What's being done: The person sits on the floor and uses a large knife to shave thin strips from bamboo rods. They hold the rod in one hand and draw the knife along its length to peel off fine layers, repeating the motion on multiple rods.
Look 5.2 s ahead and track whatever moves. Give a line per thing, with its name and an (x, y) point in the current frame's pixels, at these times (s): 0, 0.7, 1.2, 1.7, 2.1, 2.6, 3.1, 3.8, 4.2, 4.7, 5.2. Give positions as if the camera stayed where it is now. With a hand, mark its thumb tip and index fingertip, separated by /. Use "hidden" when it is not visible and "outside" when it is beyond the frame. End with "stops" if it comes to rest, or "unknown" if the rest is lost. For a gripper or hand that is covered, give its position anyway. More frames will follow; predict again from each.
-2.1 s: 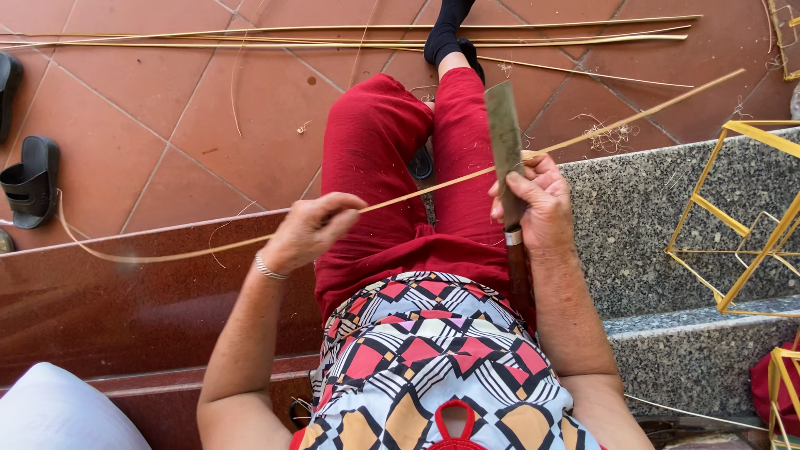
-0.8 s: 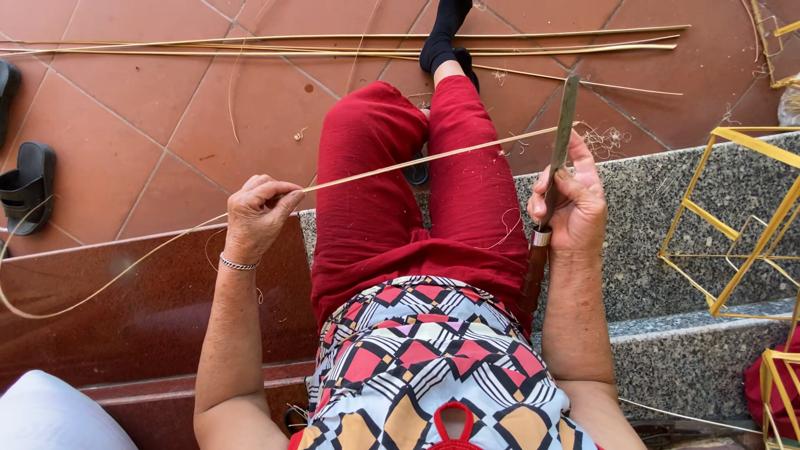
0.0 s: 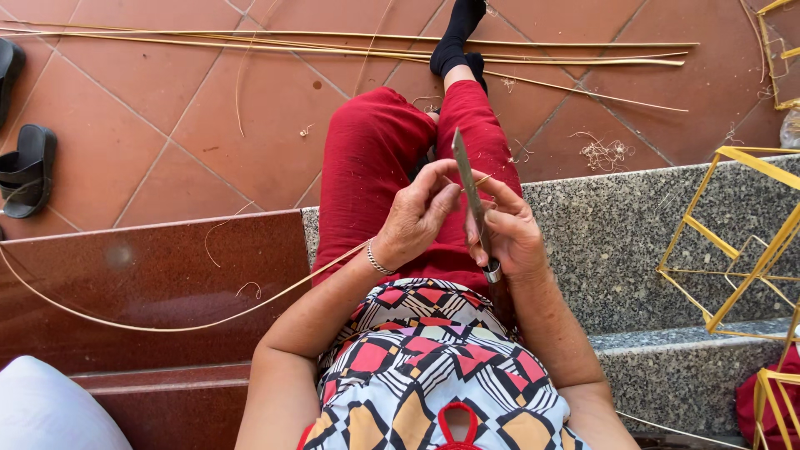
cleaver knife with wooden handle: (478, 215) (543, 189) (501, 192) (491, 207) (495, 208) (492, 216) (487, 217) (482, 211) (489, 211) (491, 204) (488, 202)
long thin bamboo strip: (212, 324) (197, 316) (195, 310) (196, 307) (197, 305) (198, 306) (192, 298) (194, 294) (192, 295) (199, 297) (201, 299)
left hand: (457, 191)/(461, 169) (453, 194)/(460, 188) (450, 191)/(457, 195) (451, 197)/(456, 198) (453, 199)/(457, 201) (453, 206)/(457, 207) (454, 213)/(452, 210) (457, 215)/(455, 212) (449, 211)/(442, 210) (454, 205)/(447, 205) (452, 202)/(449, 204)
right hand: (491, 215)/(472, 170) (551, 207)/(539, 151) (533, 182)/(469, 170) (526, 206)/(465, 189) (532, 206)/(466, 192) (523, 215)/(464, 199) (518, 222)/(460, 205) (515, 212)/(461, 206) (521, 203)/(460, 204) (521, 192)/(460, 199) (517, 186)/(458, 196)

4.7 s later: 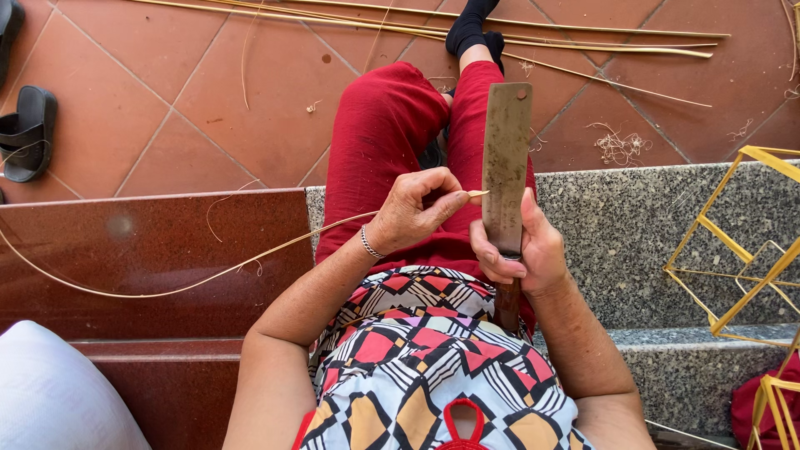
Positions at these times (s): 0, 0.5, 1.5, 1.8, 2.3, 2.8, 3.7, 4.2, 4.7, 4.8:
cleaver knife with wooden handle: (504, 200) (500, 198) (495, 194) (504, 196) (479, 200) (507, 193) (552, 196) (501, 377) outside (559, 431)
long thin bamboo strip: (200, 284) (201, 285) (197, 278) (202, 285) (198, 302) (202, 287) (247, 291) (274, 335) (281, 324) (280, 321)
left hand: (464, 199)/(457, 198) (462, 195)/(458, 197) (465, 197)/(460, 202) (470, 201)/(451, 195) (477, 217)/(456, 217) (442, 222)/(436, 225) (447, 243)/(449, 239) (433, 377)/(455, 376) outside/(450, 426) outside/(447, 431)
right hand: (535, 189)/(472, 193) (531, 182)/(470, 189) (521, 179)/(468, 199) (533, 181)/(480, 196) (510, 196)/(471, 218) (542, 172)/(480, 186) (600, 199)/(501, 218) (622, 414)/(493, 417) outside outside

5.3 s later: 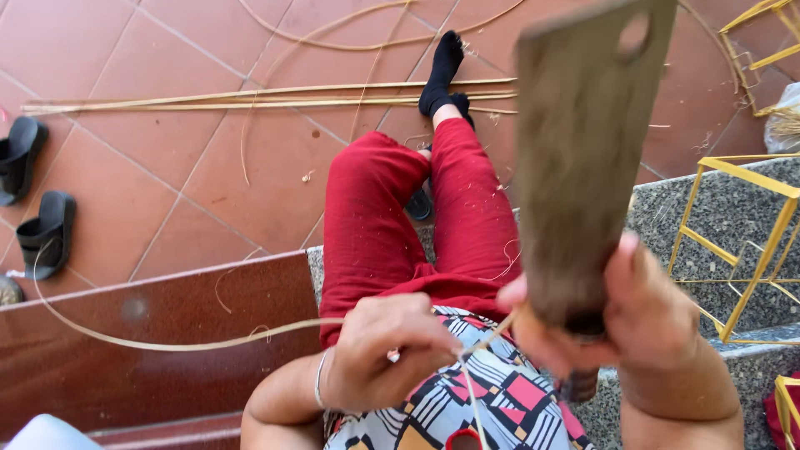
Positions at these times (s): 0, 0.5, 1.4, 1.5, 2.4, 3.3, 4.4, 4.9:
cleaver knife with wooden handle: (578, 212) (572, 168) (500, 163) (502, 164) (587, 209) (466, 214) (483, 179) (490, 169)
long thin bamboo strip: (269, 333) (270, 290) (276, 256) (276, 259) (286, 272) (329, 232) (345, 219) (344, 221)
left hand: (449, 355)/(448, 347) (413, 302)/(413, 294) (421, 287)/(413, 288) (423, 288)/(415, 288) (395, 238)/(395, 241) (428, 248)/(420, 245) (407, 220)/(410, 224) (404, 218)/(409, 223)
right hand: (626, 244)/(507, 297) (611, 168)/(521, 223) (526, 130)/(473, 168) (524, 129)/(473, 167) (616, 189)/(508, 172) (478, 172)/(434, 207) (489, 129)/(463, 153) (499, 123)/(463, 142)

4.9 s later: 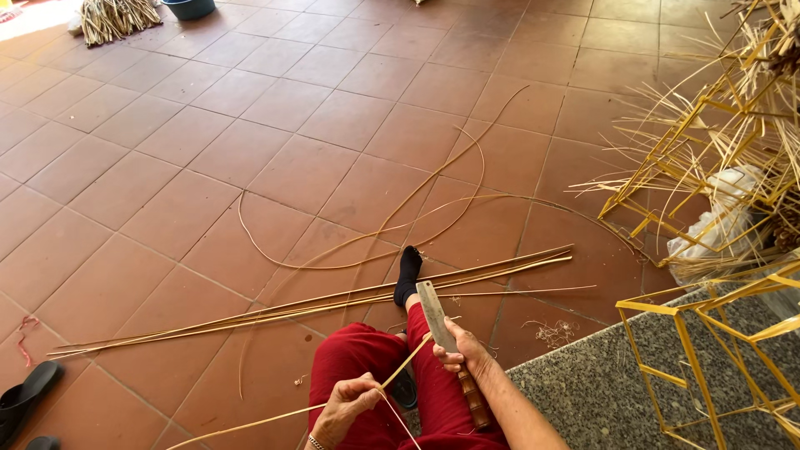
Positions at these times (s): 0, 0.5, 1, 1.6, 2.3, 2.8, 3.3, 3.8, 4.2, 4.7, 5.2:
cleaver knife with wooden handle: (446, 344) (440, 341) (436, 340) (442, 335) (448, 330) (450, 324) (470, 309) (420, 372) (426, 361) (434, 354) (435, 351)
long thin bamboo strip: (331, 402) (378, 357) (408, 357) outside (390, 415) (393, 403) (397, 385) (396, 375) (398, 373) (394, 371) (388, 370)
left hand: (382, 390)/(387, 397) (392, 351)/(392, 348) (408, 363)/(408, 354) outside (380, 416)/(376, 411) (381, 406)/(379, 407) (383, 391)/(385, 393) (389, 384)/(389, 385) (389, 383)/(392, 382) (381, 387)/(386, 388) (374, 385)/(376, 386)
right hand: (444, 309)/(422, 326) (444, 309)/(417, 332) (458, 325)/(418, 358) outside (470, 316)/(433, 357) (458, 299)/(432, 329) (478, 283)/(452, 307) (435, 349)/(402, 369) (432, 329)/(410, 359) (430, 320)/(410, 336) (428, 316)/(411, 339)

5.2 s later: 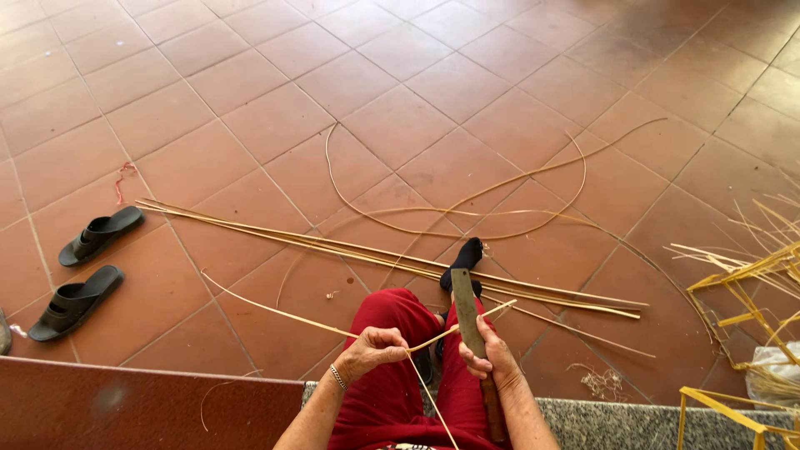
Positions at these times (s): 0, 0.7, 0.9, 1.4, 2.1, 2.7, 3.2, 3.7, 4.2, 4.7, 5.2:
cleaver knife with wooden handle: (475, 346) (482, 333) (482, 332) (466, 382) (392, 395) (489, 334) (471, 314) (452, 327) (454, 325) (498, 307) (475, 354)
long thin bamboo strip: (425, 344) (437, 311) (454, 320) (500, 367) (458, 391) (450, 411) (435, 369) (430, 356) (433, 341) (453, 330) (445, 338)
left hand: (408, 352)/(409, 354) (406, 323)/(410, 322) (434, 328)/(436, 322) (410, 416)/(409, 394) outside/(373, 446) (394, 376)/(394, 368) (416, 379)/(415, 372) (420, 380)/(415, 377) (425, 381)/(421, 379) (423, 371)/(426, 370) (417, 356)/(418, 354)
right hand: (481, 311)/(456, 324) (499, 304)/(461, 317) (503, 310)/(464, 321) (502, 380)/(434, 421) (470, 416)/outside (517, 346)/(451, 384) (490, 293)/(446, 313) (465, 295)/(429, 314) (465, 293)/(434, 311) (509, 280)/(475, 291) (501, 328)/(443, 328)

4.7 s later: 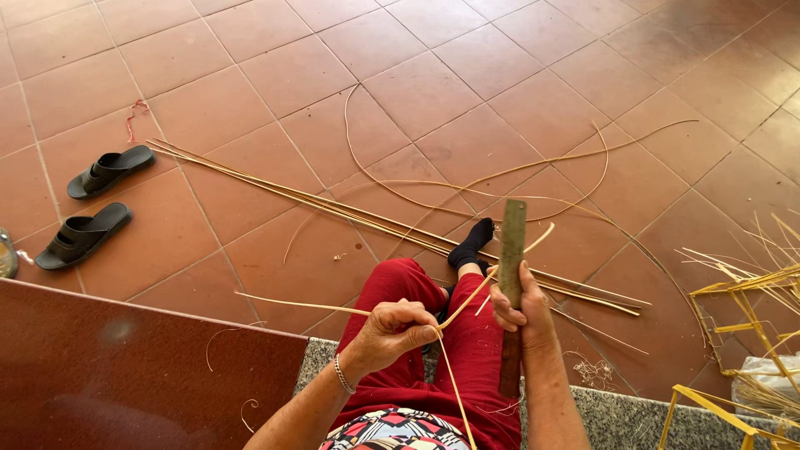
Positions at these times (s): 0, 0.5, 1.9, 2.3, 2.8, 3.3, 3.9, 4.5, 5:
cleaver knife with wooden handle: (511, 288) (489, 328) (476, 308) (477, 300) (479, 298) (498, 295) (482, 297) (411, 449) (518, 340)
long thin bamboo strip: (465, 304) (459, 309) (451, 294) (447, 291) (448, 290) (441, 266) (458, 288) (497, 399) (483, 403)
left hand: (434, 337)/(436, 337) (428, 323)/(429, 322) (426, 315)/(432, 314) (421, 309)/(426, 310) (419, 304)/(423, 307) (405, 285)/(409, 285) (445, 294)/(442, 290) (401, 447)/(406, 412) (423, 354)/(421, 340)
right hand: (526, 263)/(490, 269) (519, 306)/(459, 299) (490, 277)/(455, 285) (486, 270)/(457, 278) (488, 268)/(463, 277) (514, 266)/(476, 263) (502, 282)/(459, 284) (496, 431)/outside (546, 346)/(473, 369)

